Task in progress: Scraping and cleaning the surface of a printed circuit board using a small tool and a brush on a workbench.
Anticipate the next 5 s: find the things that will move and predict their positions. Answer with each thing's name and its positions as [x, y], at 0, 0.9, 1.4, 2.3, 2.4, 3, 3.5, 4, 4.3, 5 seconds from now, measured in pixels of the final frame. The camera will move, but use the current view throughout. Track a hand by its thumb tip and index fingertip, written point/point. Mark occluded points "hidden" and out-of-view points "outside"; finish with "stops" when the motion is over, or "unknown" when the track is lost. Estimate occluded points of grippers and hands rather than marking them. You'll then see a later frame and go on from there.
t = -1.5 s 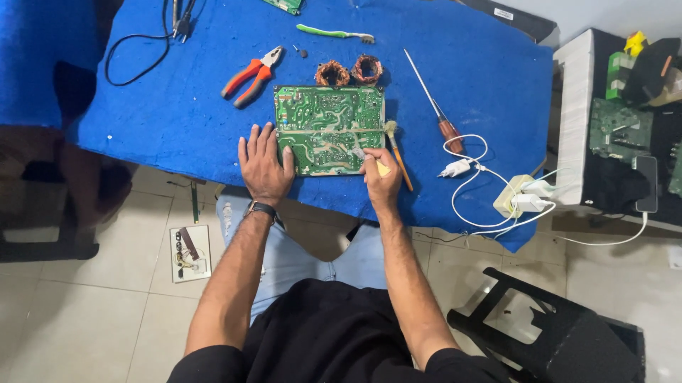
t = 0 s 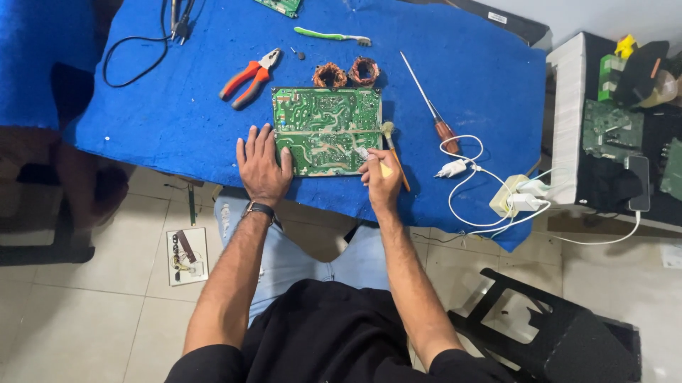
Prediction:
yellow-handled scraper blade: [377, 164] [370, 166] [367, 167] [378, 165] [382, 167] [428, 189] [433, 187] stops
orange-handled paintbrush: [394, 152] [394, 152] [394, 152] [394, 152] [394, 152] [394, 152] [392, 149] [415, 140] [283, 139] [267, 127]
left hand: [286, 148]/[275, 132] [286, 148]/[276, 132] [286, 148]/[275, 131] [286, 148]/[275, 131] [286, 148]/[275, 131] [313, 154]/[308, 129] [395, 181]/[408, 169] [411, 155]/[413, 146] [268, 142]/[272, 139] [250, 133]/[246, 131]
right hand: [370, 158]/[366, 152] [361, 160]/[356, 155] [359, 161]/[354, 156] [370, 156]/[365, 152] [376, 159]/[373, 151] [424, 182]/[423, 172] [430, 181]/[435, 169] [442, 181]/[437, 166] [439, 180]/[434, 167] [434, 177]/[432, 167]

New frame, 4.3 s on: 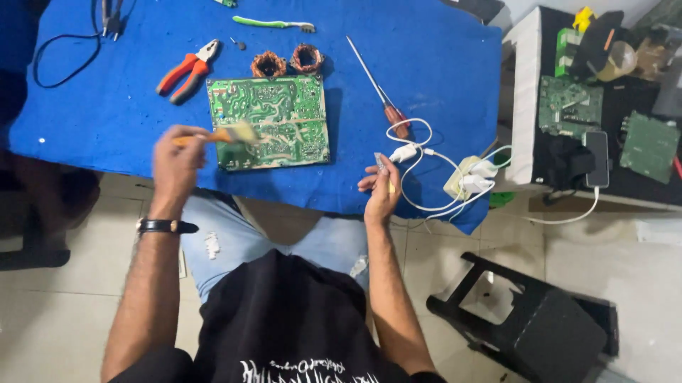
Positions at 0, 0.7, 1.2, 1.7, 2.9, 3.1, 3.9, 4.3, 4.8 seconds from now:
yellow-handled scraper blade: [387, 179] [386, 175] [380, 173] [376, 171] [370, 167] [333, 156] [305, 152] [305, 154] [304, 158]
orange-handled paintbrush: [218, 135] [204, 124] [177, 114] [183, 114] [204, 107] stops
left hand: [201, 139]/[206, 136] [183, 131]/[182, 129] [182, 139]/[174, 130] [186, 132]/[183, 133] [224, 133]/[204, 117] stops
right hand: [387, 170]/[383, 157] [382, 167]/[381, 156] [375, 166]/[379, 154] [370, 163]/[373, 152] [363, 161]/[370, 148] [323, 151]/[329, 136] [299, 150]/[291, 138] [299, 150]/[289, 141] [296, 154]/[287, 144]

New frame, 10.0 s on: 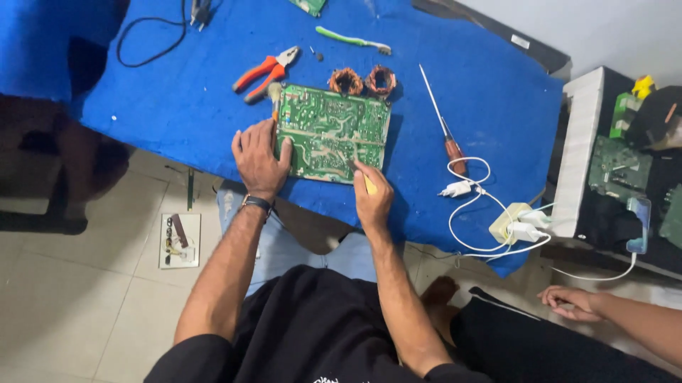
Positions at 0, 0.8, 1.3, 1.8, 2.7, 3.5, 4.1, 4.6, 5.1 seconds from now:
yellow-handled scraper blade: [365, 179] [365, 179] [366, 177] [364, 175] [363, 180] [363, 178] [366, 175] [388, 183] [399, 193]
left hand: [289, 139]/[274, 121] [289, 138]/[273, 120] [288, 139]/[273, 120] [288, 138]/[273, 119] [289, 140]/[273, 120] [289, 138]/[274, 121] [288, 137]/[273, 121] [284, 137]/[274, 122] [280, 125]/[272, 125]
right hand: [356, 171]/[353, 162] [357, 171]/[353, 163] [359, 171]/[356, 160] [354, 165]/[351, 155] [355, 169]/[352, 159] [354, 168]/[353, 158] [356, 165]/[354, 159] [379, 175]/[377, 164] [394, 186]/[396, 174]

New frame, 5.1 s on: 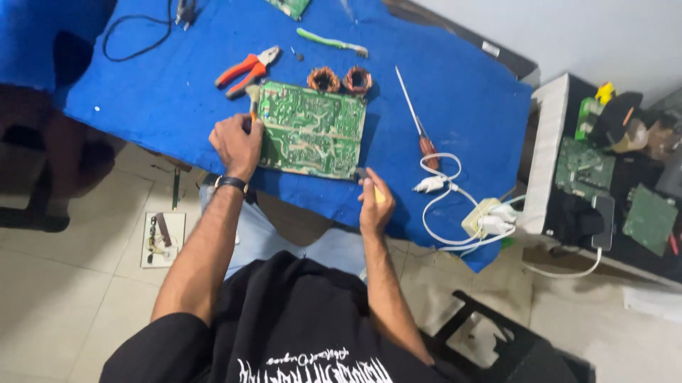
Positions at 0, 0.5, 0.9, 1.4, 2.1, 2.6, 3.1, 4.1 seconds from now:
orange-handled paintbrush: [254, 113] [242, 127] [328, 196] [325, 183] [235, 122] [251, 146] [250, 147] [245, 117]
left hand: [261, 121]/[253, 121] [246, 130]/[245, 129] [332, 209]/[344, 185] [321, 195]/[331, 174] [237, 142]/[233, 122] [243, 155]/[238, 137] [244, 154]/[241, 142] [263, 137]/[252, 128]

